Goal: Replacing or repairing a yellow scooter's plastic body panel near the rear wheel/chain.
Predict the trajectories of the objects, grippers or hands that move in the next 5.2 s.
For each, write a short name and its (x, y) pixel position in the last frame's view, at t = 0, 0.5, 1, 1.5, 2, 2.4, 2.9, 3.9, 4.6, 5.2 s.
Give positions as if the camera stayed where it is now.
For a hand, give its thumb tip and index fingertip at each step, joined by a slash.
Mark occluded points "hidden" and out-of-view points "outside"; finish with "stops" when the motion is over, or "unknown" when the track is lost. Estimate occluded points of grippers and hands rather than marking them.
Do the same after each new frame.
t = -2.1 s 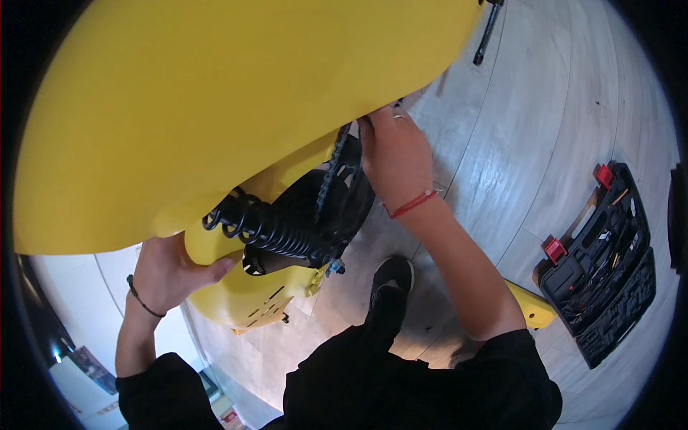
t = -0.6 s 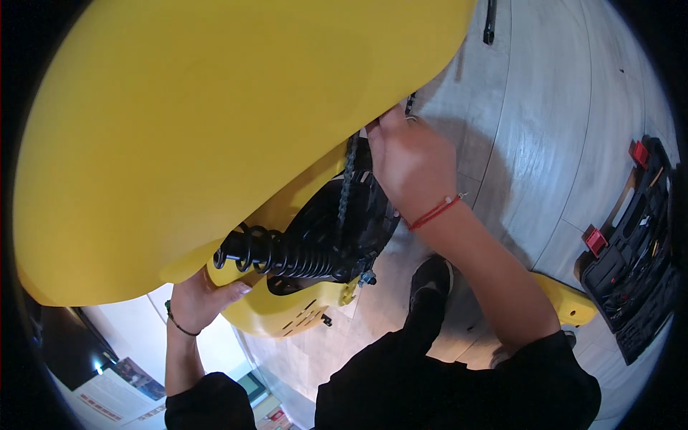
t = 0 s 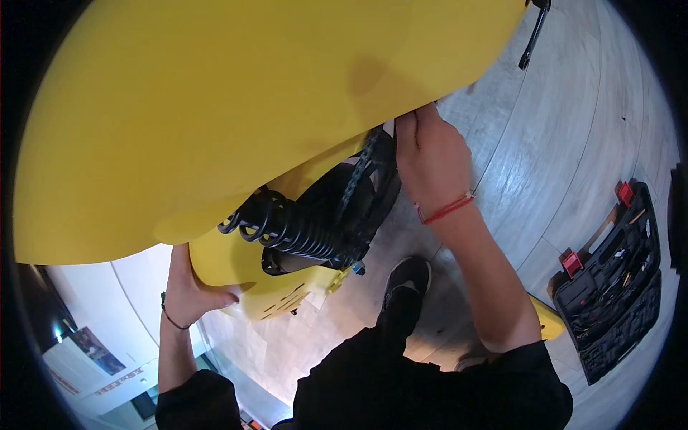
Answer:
yellow plastic rear fender: (245, 282) (245, 278) (244, 275) (243, 273) (241, 275) (242, 276) (242, 274) (235, 276) (236, 273) (229, 273)
short black screwdriver: hidden hidden hidden hidden hidden hidden hidden (410, 114) (400, 108) (391, 107)
left hand: (237, 300)/(203, 217) (239, 294)/(209, 212) (242, 292)/(212, 213) (240, 291)/(205, 203) (239, 290)/(200, 198) (239, 290)/(201, 199) (243, 292)/(206, 202) (232, 289)/(200, 195) (233, 288)/(205, 201) (230, 291)/(200, 202)
right hand: (401, 110)/(411, 110) (408, 115)/(412, 103) (406, 108)/(419, 114) (403, 109)/(416, 111) (401, 109)/(413, 121) (400, 114)/(411, 110) (406, 116)/(420, 113) (398, 115)/(404, 102) (393, 114)/(399, 102) (387, 113)/(395, 99)

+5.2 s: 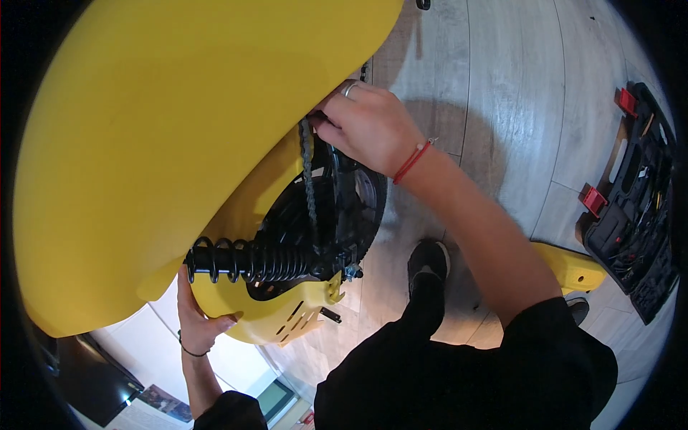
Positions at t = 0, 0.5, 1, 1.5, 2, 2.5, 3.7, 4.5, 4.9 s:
yellow plastic rear fender: (237, 306) (236, 307) (236, 306) (236, 304) (237, 303) (236, 301) (222, 302) (243, 302) (243, 302)
short black screwdriver: (318, 115) (321, 113) (329, 112) (330, 110) (332, 103) (331, 101) hidden (465, 290) (476, 258)
left hand: (238, 321)/(200, 254) (238, 324)/(199, 256) (238, 323)/(203, 255) (240, 320)/(205, 254) (240, 320)/(202, 250) (238, 316)/(198, 245) (212, 289)/(178, 252) (248, 335)/(225, 319) (422, 259)/(438, 240)
right hand: (318, 122)/(318, 106) (316, 119)/(323, 109) (323, 128)/(327, 115) (326, 123)/(329, 107) (319, 119)/(330, 105) (322, 119)/(331, 102) (480, 309)/(479, 301) (454, 292)/(455, 280) (452, 265)/(445, 253)

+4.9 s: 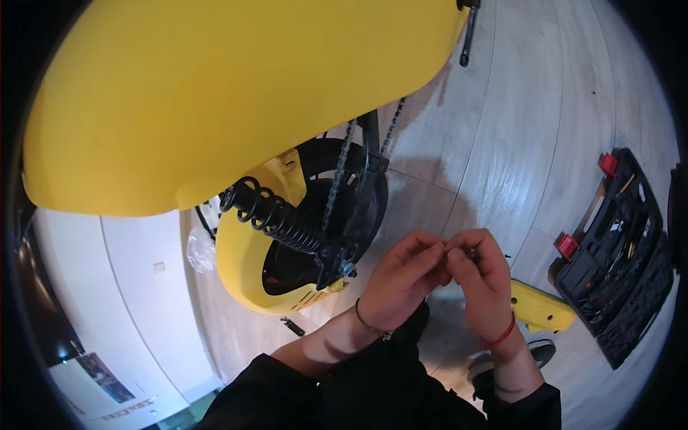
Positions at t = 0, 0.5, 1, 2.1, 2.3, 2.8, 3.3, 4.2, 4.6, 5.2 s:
short black screwdriver: (471, 255) (467, 217) (450, 209) (448, 199) (448, 193) (414, 159) (397, 132) (407, 135) (405, 134) hidden
small black screw: hidden (399, 191) (397, 190) (391, 183) (396, 179) (363, 141) hidden hidden hidden hidden
left hand: (425, 253)/(440, 241) (411, 195)/(415, 190) (405, 190)/(417, 187) (419, 188)/(426, 192) (412, 179)/(419, 185) (370, 167)/(387, 157) (346, 172)/(354, 148) (356, 179)/(352, 156) (357, 178)/(346, 175) (354, 175)/(353, 194)
right hand: (452, 258)/(446, 249) (463, 222)/(457, 205) (438, 213)/(442, 201) (446, 204)/(455, 196) (437, 198)/(441, 181) (395, 158)/(399, 148) (378, 129)/(381, 122) (386, 130)/(389, 126) (387, 126)/(392, 123) (393, 128)/(401, 111)

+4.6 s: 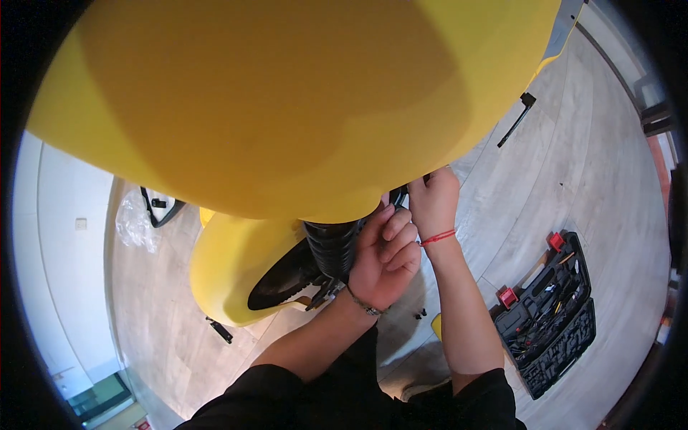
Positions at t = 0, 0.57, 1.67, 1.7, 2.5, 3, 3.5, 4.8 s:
short black screwdriver: (427, 177) hidden hidden hidden hidden hidden hidden (392, 150)
left hand: (388, 209)/(384, 204) (386, 206)/(386, 226) (385, 206)/(391, 198) (384, 206)/(395, 191) (382, 206)/(398, 182) (386, 206)/(392, 186) (407, 205)/(417, 190) (370, 158)/(361, 142)
right hand: (414, 164)/(417, 162) (421, 169)/(431, 155) (419, 167)/(424, 163) (419, 168)/(424, 163) (423, 162)/(424, 161) (423, 164)/(423, 168) (420, 162)/(420, 171) (397, 162)/(399, 163)

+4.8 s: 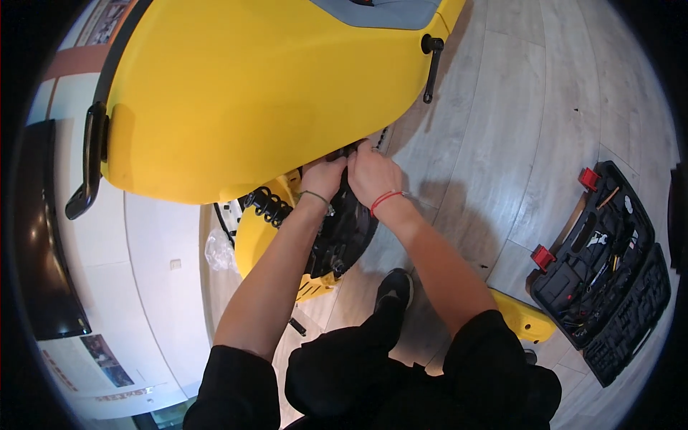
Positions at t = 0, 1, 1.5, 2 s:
left hand: (344, 160)/(338, 150) (339, 138)/(336, 135) (339, 139)/(337, 134) (348, 159)/(349, 149)

